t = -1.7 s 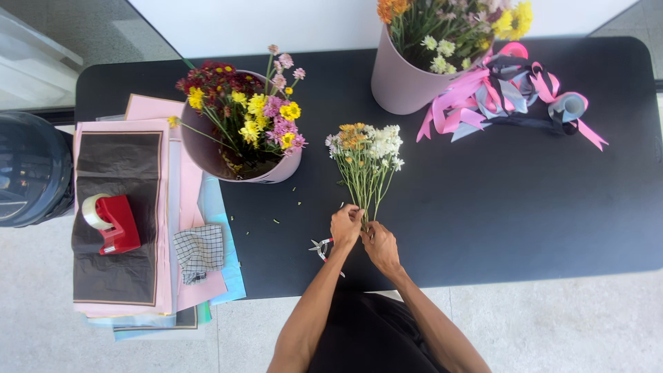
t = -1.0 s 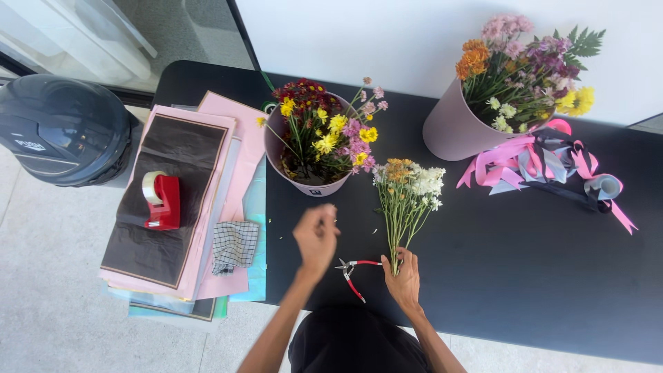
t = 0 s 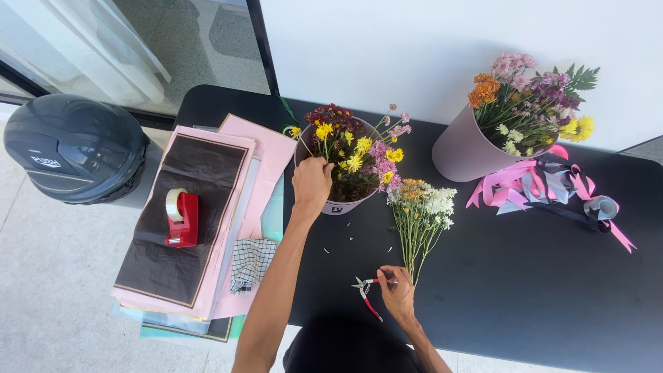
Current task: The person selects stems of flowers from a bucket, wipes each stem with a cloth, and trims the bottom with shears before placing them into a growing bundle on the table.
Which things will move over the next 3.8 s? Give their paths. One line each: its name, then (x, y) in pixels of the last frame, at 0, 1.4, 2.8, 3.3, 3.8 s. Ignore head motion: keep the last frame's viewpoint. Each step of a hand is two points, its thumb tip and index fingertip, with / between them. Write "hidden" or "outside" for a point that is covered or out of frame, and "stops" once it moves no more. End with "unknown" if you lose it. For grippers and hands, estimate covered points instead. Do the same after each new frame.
yellow flower stem with two blooms: (319, 151) (280, 134) (276, 131) (283, 128) (271, 144)
left hand: (330, 165)/(326, 172) (315, 158)/(316, 151) (309, 150)/(303, 143) (312, 146)/(301, 143) (316, 154)/(313, 146)
right hand: (379, 272)/(379, 270) (320, 180)/(318, 157) (322, 194)/(349, 167) (319, 185)/(325, 177) (331, 179)/(340, 159)

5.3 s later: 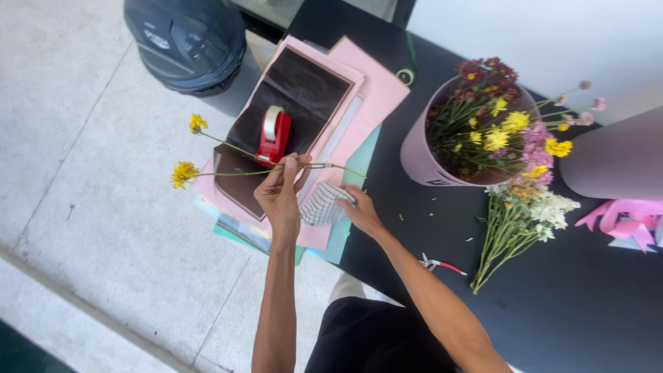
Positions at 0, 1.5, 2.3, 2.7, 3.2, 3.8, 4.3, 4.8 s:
yellow flower stem with two blooms: (259, 166) (518, 141) (493, 120) (503, 138) (496, 150) (431, 101) (355, 146) (373, 149)
checkered cloth: (324, 204) (510, 274) (510, 304) (590, 265) (526, 228) (493, 247) (365, 229) (331, 198)
left hand: (294, 160)/(297, 153) (554, 177)/(552, 172) (545, 161)/(547, 155) (567, 187)/(558, 179) (572, 189)/(555, 185) (484, 137)/(484, 129) (402, 168)/(401, 161) (419, 176)/(418, 170)
right hand: (337, 200)/(338, 193) (526, 238)/(513, 250) (546, 263)/(522, 282) (593, 267)/(634, 244) (538, 222)/(570, 195) (512, 234)/(518, 213) (383, 208)/(391, 209) (408, 255)/(415, 244)

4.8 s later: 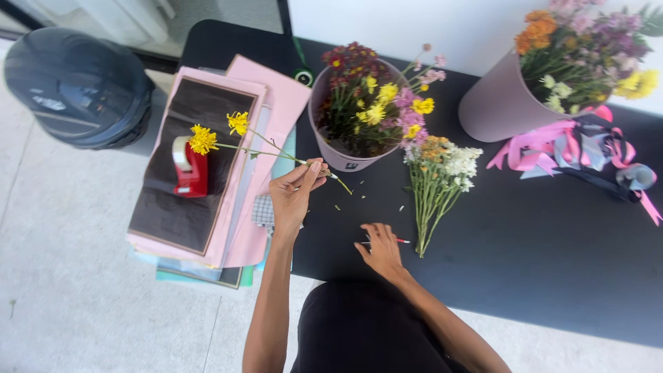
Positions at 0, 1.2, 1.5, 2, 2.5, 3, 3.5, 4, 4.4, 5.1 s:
yellow flower stem with two blooms: (269, 151) (376, 142) (360, 149) (340, 153) (345, 151) (415, 189) (427, 189) (425, 193) hidden hidden
red-handled pruning shears: (381, 242) (419, 240) (422, 224) (410, 217) (386, 234) (389, 253) (415, 267) (427, 269) (406, 244) (342, 233)
left hand: (318, 164)/(319, 159) (416, 166)/(419, 161) (402, 168)/(406, 164) (382, 172)/(387, 168) (370, 176)/(372, 171) (417, 209)/(417, 205) (435, 206)/(425, 199) (435, 210)/(423, 205) (387, 232)/(389, 237) (333, 249)/(332, 245)
right hand: (354, 240)/(359, 228) (411, 236)/(399, 235) (415, 214)/(398, 222) (405, 208)/(390, 223) (381, 234)/(385, 245) (382, 266)/(393, 246) (404, 280)/(421, 260) (414, 281)/(431, 263) (389, 247)/(406, 240) (355, 238)/(352, 233)

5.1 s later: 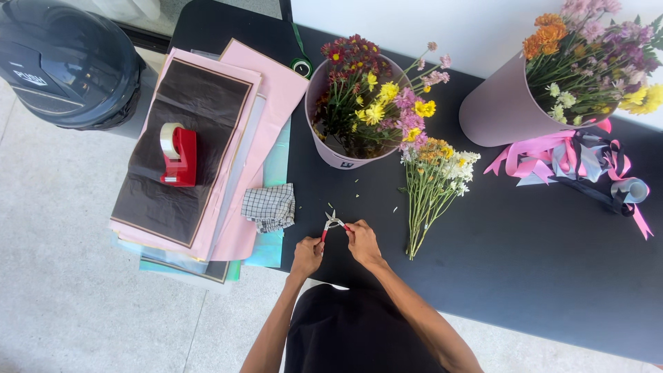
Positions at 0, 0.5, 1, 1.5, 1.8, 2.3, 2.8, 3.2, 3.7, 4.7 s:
dark red flower stem: (350, 67) (350, 67) (345, 61) (346, 56) (334, 44) (339, 45) (293, 24) (273, 2) outside outside
left hand: (324, 241)/(323, 238) (318, 237)/(318, 236) (343, 89)/(331, 105) (332, 86)/(324, 99) (322, 76)/(317, 81) (326, 92)/(323, 92) (349, 86)/(346, 47) (324, 59)/(316, 34) (325, 50)/(321, 40) (332, 70)/(291, 31)
right hand: (347, 231)/(344, 226) (344, 233)/(345, 229) (349, 224)/(358, 222) (347, 231)/(352, 223) (354, 218)/(356, 209) (332, 125)/(353, 89) (337, 80)/(330, 68) (369, 105)/(412, 73) (314, 121)/(387, 99) (342, 98)/(335, 83)

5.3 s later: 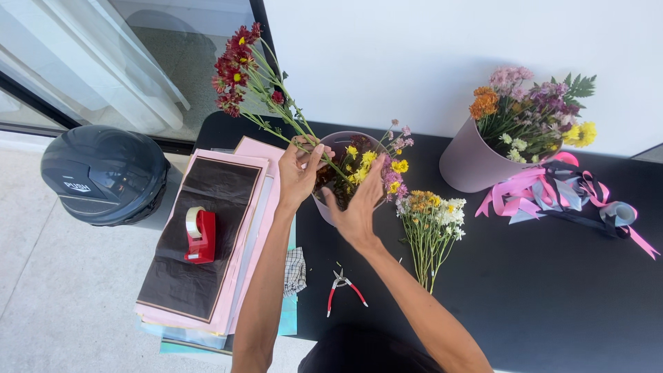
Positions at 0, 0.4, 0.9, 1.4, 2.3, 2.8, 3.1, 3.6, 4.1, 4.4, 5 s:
checkered cloth: (293, 269) (293, 269) (293, 269) (293, 269) (293, 269) (293, 269) (293, 269) (282, 274) (382, 227) (413, 234) (412, 221)
dark red flower stem: (269, 106) (287, 105) (301, 108) (301, 108) (277, 112) (235, 137) (191, 167) (187, 176) (301, 157) (356, 158) (347, 137)
left hand: (322, 147)/(322, 139) (321, 146)/(320, 140) (327, 153)/(327, 146) (328, 158)/(325, 154) (323, 152)/(319, 137) (300, 162)/(292, 149) (269, 182)/(258, 167) (266, 194)/(254, 179) (362, 201)/(357, 183) (411, 204)/(409, 187) (411, 188)/(404, 173)
right hand: (327, 188)/(377, 157) (312, 206)/(342, 168) (317, 198)/(337, 162) (329, 187)/(333, 173) (319, 199)/(340, 163) (295, 252)/(289, 234) (295, 271)/(292, 240) (300, 265)/(296, 262) (413, 216)/(410, 198) (415, 223)/(419, 205) (409, 223)/(421, 207)

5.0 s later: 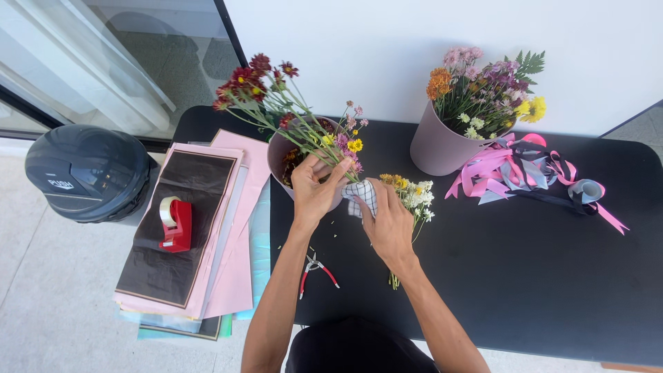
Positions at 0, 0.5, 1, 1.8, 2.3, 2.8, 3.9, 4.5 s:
checkered cloth: (359, 197) (356, 225) (351, 218) (358, 224) (361, 228) (361, 208) stops
dark red flower stem: (288, 116) (317, 100) (320, 99) (315, 95) (316, 91) (321, 109) (338, 113) (360, 109)
left hand: (351, 163)/(347, 150) (359, 177)/(364, 169) (349, 167)/(346, 160) (343, 163)/(343, 155) (339, 167)/(340, 159) (344, 184)/(351, 178) (349, 187)/(348, 179) (363, 184)/(361, 165)
right hand: (357, 199)/(368, 183) (360, 197)/(347, 206) (351, 210)/(362, 194) (373, 205)/(376, 184) (361, 213)/(351, 222) (351, 188)/(357, 179) (362, 196)/(361, 177) (360, 201)/(368, 177)

